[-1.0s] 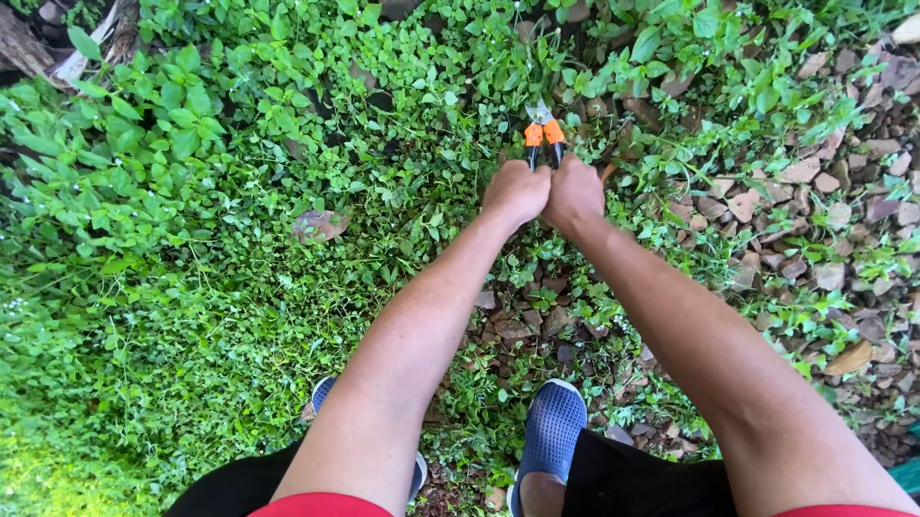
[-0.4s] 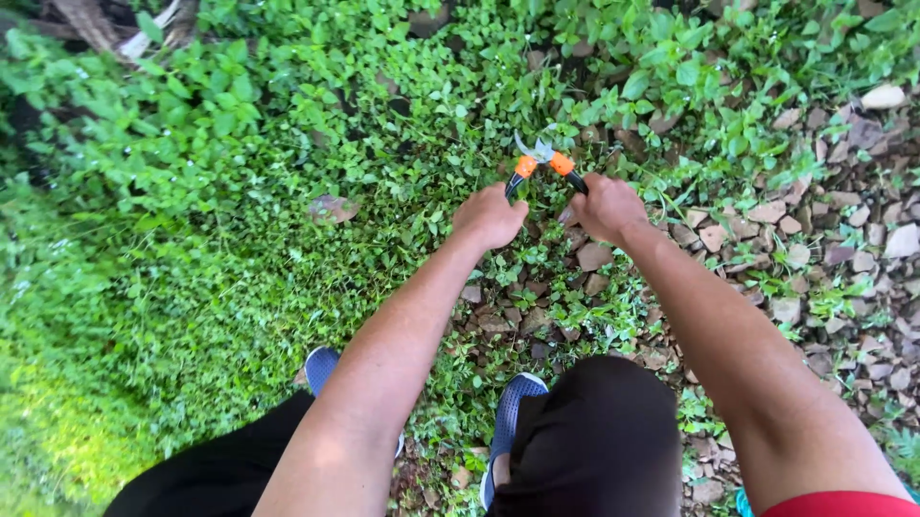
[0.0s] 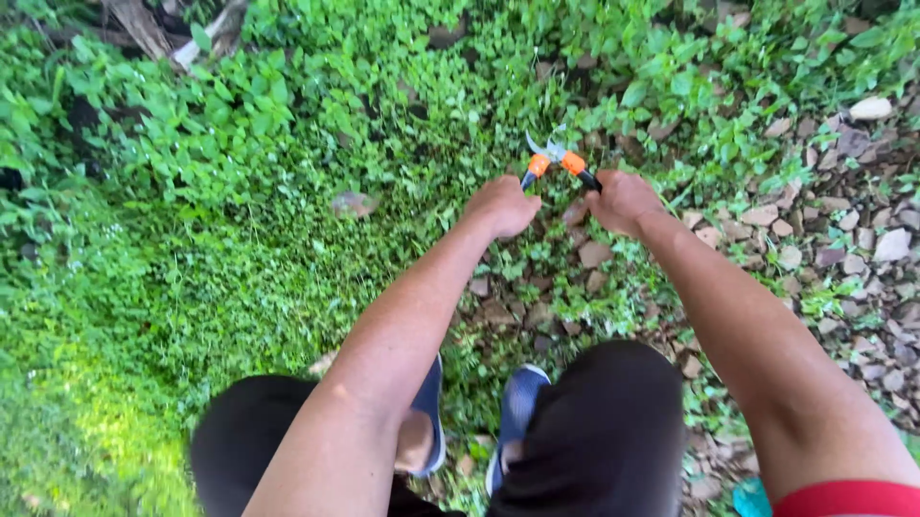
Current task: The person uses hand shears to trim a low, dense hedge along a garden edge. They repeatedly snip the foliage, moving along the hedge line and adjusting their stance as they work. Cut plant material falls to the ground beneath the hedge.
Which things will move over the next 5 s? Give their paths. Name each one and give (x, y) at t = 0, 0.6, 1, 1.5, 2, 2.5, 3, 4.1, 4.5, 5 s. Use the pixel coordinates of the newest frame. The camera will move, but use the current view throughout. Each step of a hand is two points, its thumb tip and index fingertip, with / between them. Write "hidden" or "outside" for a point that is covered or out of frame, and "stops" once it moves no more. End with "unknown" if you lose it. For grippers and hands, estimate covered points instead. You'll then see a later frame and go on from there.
orange and black hand shears: (555, 161) (565, 171) (578, 177) (568, 157) (563, 159) (559, 143) (546, 148) (572, 152) (599, 144) (593, 134)
left hand: (541, 203)/(520, 197) (532, 200)/(518, 199) (539, 208)/(536, 205) (556, 202)/(545, 202) (564, 205)/(559, 207) (545, 188)/(538, 187) (536, 195)/(536, 192) (570, 195)/(559, 195) (575, 183)/(565, 183) (586, 175)/(575, 177)
right hand: (585, 202)/(592, 203) (593, 213)/(601, 218) (607, 214)/(615, 214) (602, 180)/(613, 176) (571, 203)/(580, 204) (594, 173)/(597, 170) (547, 195)/(550, 186) (566, 197)/(567, 195) (611, 190)/(614, 179) (600, 179)/(600, 168)

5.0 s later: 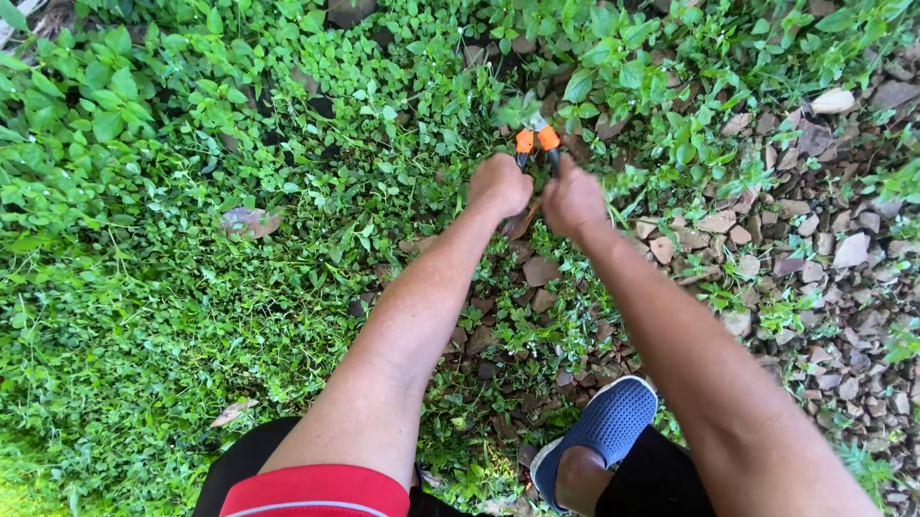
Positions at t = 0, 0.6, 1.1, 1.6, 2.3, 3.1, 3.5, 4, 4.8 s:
orange and black hand shears: (536, 135) (510, 137) (491, 126) (481, 146) (483, 143) (492, 224) (475, 208) (504, 235) (549, 256)
left hand: (530, 186)/(518, 186) (492, 192)/(483, 188) (483, 173)/(471, 170) (466, 200)/(451, 194) (488, 199)/(481, 197) (494, 283)/(480, 281) (485, 255)/(478, 251) (473, 282)/(464, 269) (540, 308)/(519, 292)
right hand: (546, 190)/(547, 175) (545, 179)/(544, 166) (504, 177)/(502, 168) (501, 196)/(506, 182) (484, 200)/(488, 195) (549, 238)/(553, 234) (497, 250)/(505, 245) (530, 287)/(549, 282) (590, 289)/(599, 281)

